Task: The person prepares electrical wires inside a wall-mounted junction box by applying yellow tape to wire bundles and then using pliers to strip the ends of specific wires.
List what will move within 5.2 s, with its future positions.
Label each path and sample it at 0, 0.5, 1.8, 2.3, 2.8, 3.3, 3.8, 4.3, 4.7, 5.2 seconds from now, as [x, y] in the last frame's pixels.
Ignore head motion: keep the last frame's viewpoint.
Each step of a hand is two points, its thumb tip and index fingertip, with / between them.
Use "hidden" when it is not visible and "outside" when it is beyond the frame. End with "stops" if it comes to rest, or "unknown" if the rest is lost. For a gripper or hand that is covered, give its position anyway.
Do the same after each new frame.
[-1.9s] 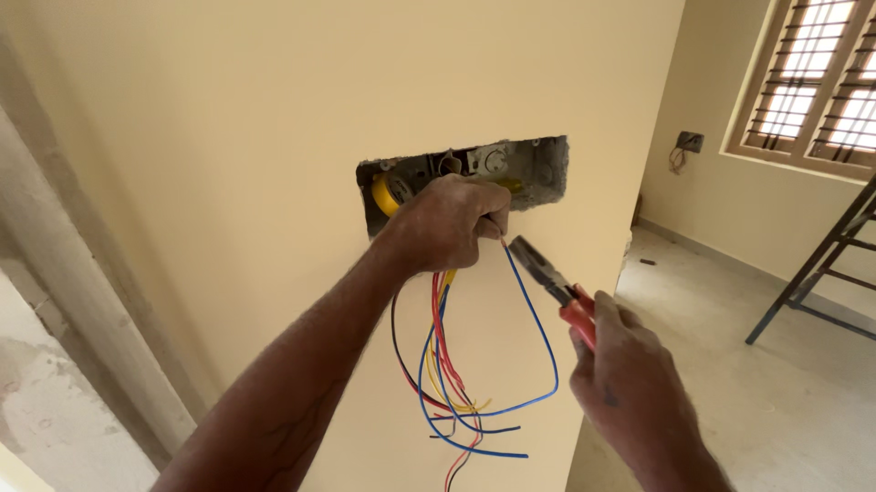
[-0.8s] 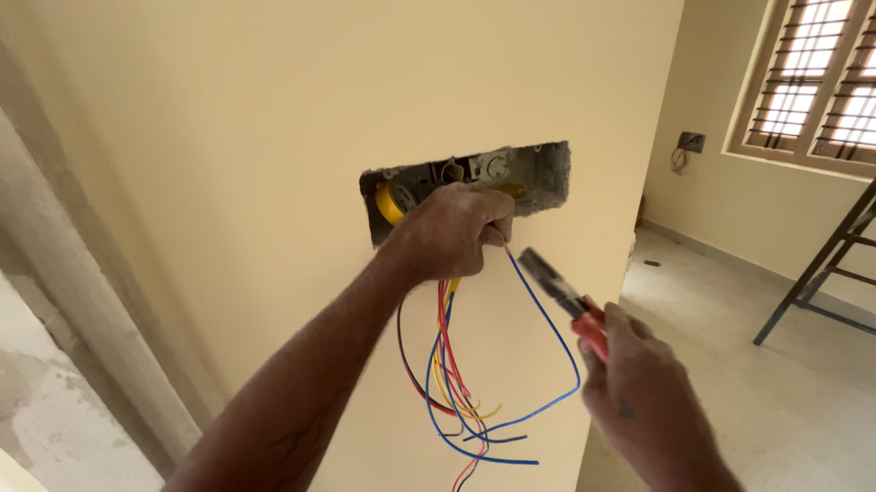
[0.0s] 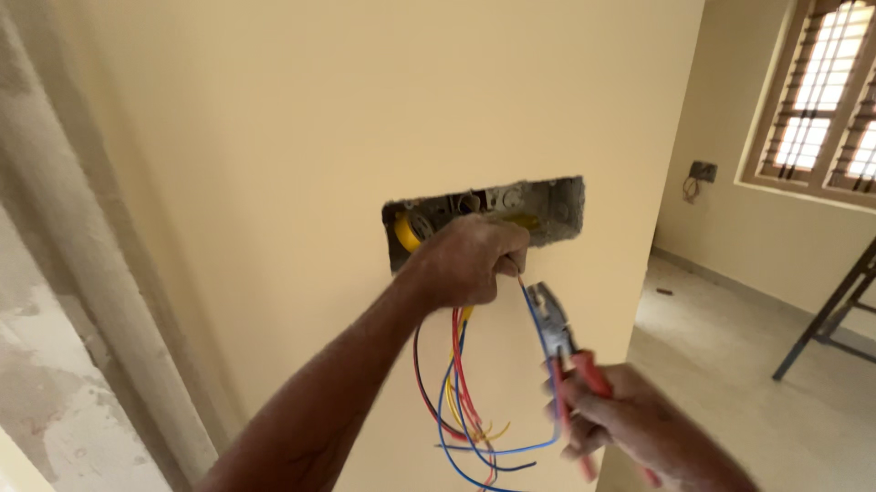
red-handled pliers: [568, 366] [571, 342] [549, 390] [591, 346] [561, 386] [638, 317] [593, 244] [522, 247] [540, 244] [530, 245]
long blue wire: [557, 417] [573, 396] [570, 439] [577, 403] [560, 448] [600, 384] [680, 283] [634, 310] [626, 322] [578, 362]
left hand: [489, 269]/[502, 265] [487, 269]/[502, 265] [479, 277]/[490, 271] [489, 267]/[499, 265] [481, 275]/[492, 265] [520, 268]/[520, 259] [494, 199]/[493, 195] [510, 223]/[498, 208] [521, 244]/[509, 231] [504, 249]/[495, 218]
right hand: [562, 386]/[559, 395] [570, 368]/[582, 378] [543, 385]/[525, 399] [584, 376]/[587, 372] [543, 372]/[529, 389] [630, 299]/[606, 322] [584, 282]/[608, 224] [534, 286]/[521, 228] [526, 272]/[530, 245] [426, 258]/[424, 235]

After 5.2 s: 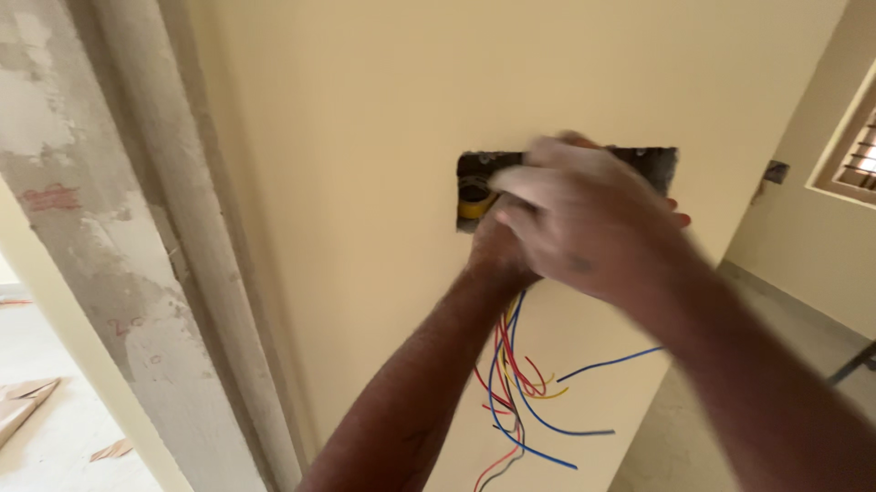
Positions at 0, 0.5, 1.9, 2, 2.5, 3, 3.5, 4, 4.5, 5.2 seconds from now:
yellow tape roll: [475, 200] hidden [652, 209] [646, 192] [632, 204] [662, 200] [622, 170] [622, 205] [630, 173] [623, 171]
long blue wire: [643, 353] [712, 316] [778, 275] [774, 286] [799, 244] [758, 214] [801, 268] [799, 263] [700, 314] [794, 286]
left hand: [577, 227]/[571, 194] [606, 247]/[578, 228] [585, 196]/[592, 196] [587, 196]/[603, 189] [608, 197]/[617, 176] [591, 180]/[584, 167] [581, 179]/[588, 149] [598, 184]/[598, 172] [614, 204]/[608, 197] [592, 177]/[590, 193]
right hand: [510, 223]/[509, 199] [488, 222]/[495, 216] [640, 231]/[644, 220] [637, 217]/[643, 199] [643, 236]/[633, 209] [661, 227]/[660, 206] [636, 203]/[625, 182] [627, 235]/[619, 209] [649, 182]/[649, 158] [622, 203]/[627, 177]

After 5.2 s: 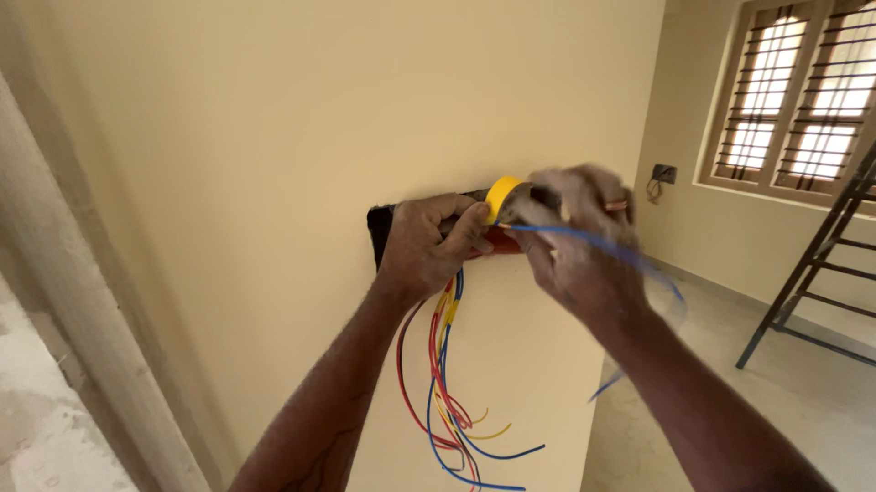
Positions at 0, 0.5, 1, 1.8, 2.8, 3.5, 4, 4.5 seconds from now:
yellow tape roll: [508, 201] [508, 224] [501, 195] [502, 205] [496, 197] [519, 230] [501, 204] [519, 238]
long blue wire: [664, 280] [648, 263] [599, 212] [653, 209] [613, 224] [660, 251] [667, 225] [637, 256]
left hand: [484, 208]/[488, 222] [485, 212]/[481, 206] [501, 223]/[485, 240] [497, 235]/[491, 234] [500, 217]/[488, 243] [503, 233]/[502, 221] [496, 209]/[479, 246] [498, 231]/[503, 216]
right hand: [514, 228]/[513, 205] [505, 256]/[515, 232] [522, 244]/[523, 235] [533, 204]/[518, 223] [520, 246]/[529, 229] [517, 232]/[517, 231] [506, 253]/[514, 210] [522, 235]/[521, 242]

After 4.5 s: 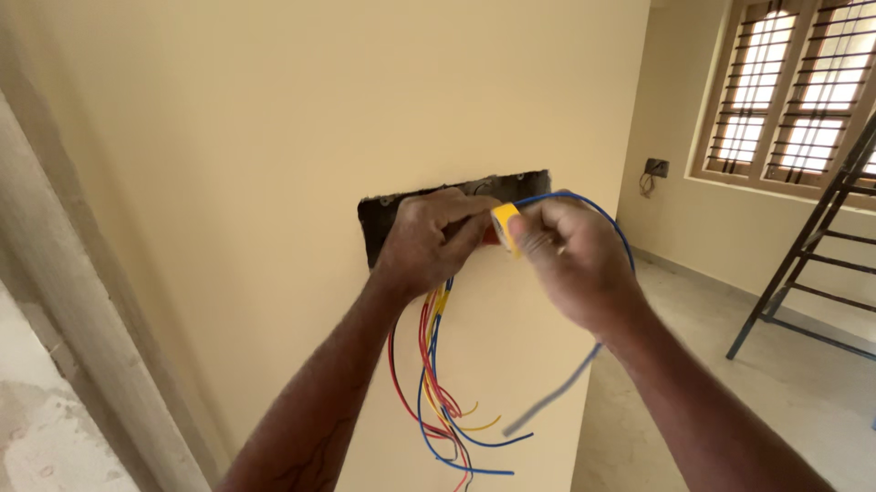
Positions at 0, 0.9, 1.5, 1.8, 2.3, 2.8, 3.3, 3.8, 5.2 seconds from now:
yellow tape roll: [508, 227] [510, 216] [479, 182] [516, 201] [488, 186] [517, 230] [493, 196] [515, 235] [501, 290]
long blue wire: [624, 243] [656, 226] [608, 208] [669, 243] [644, 247] [659, 279] [615, 238] [652, 264] [632, 319]
left hand: [487, 221]/[492, 206] [475, 215]/[476, 220] [480, 198]/[476, 237] [484, 217]/[485, 219] [491, 206]/[472, 237] [490, 219]/[499, 209] [484, 203]/[475, 234] [499, 233]/[502, 217] [490, 253]/[489, 246]
right hand: [510, 223]/[510, 231] [520, 219]/[532, 215] [511, 241]/[510, 195] [515, 235]/[525, 212] [510, 237]/[519, 218] [513, 243]/[522, 235] [517, 263]/[524, 220] [527, 230]/[517, 238] [491, 254]/[501, 287]

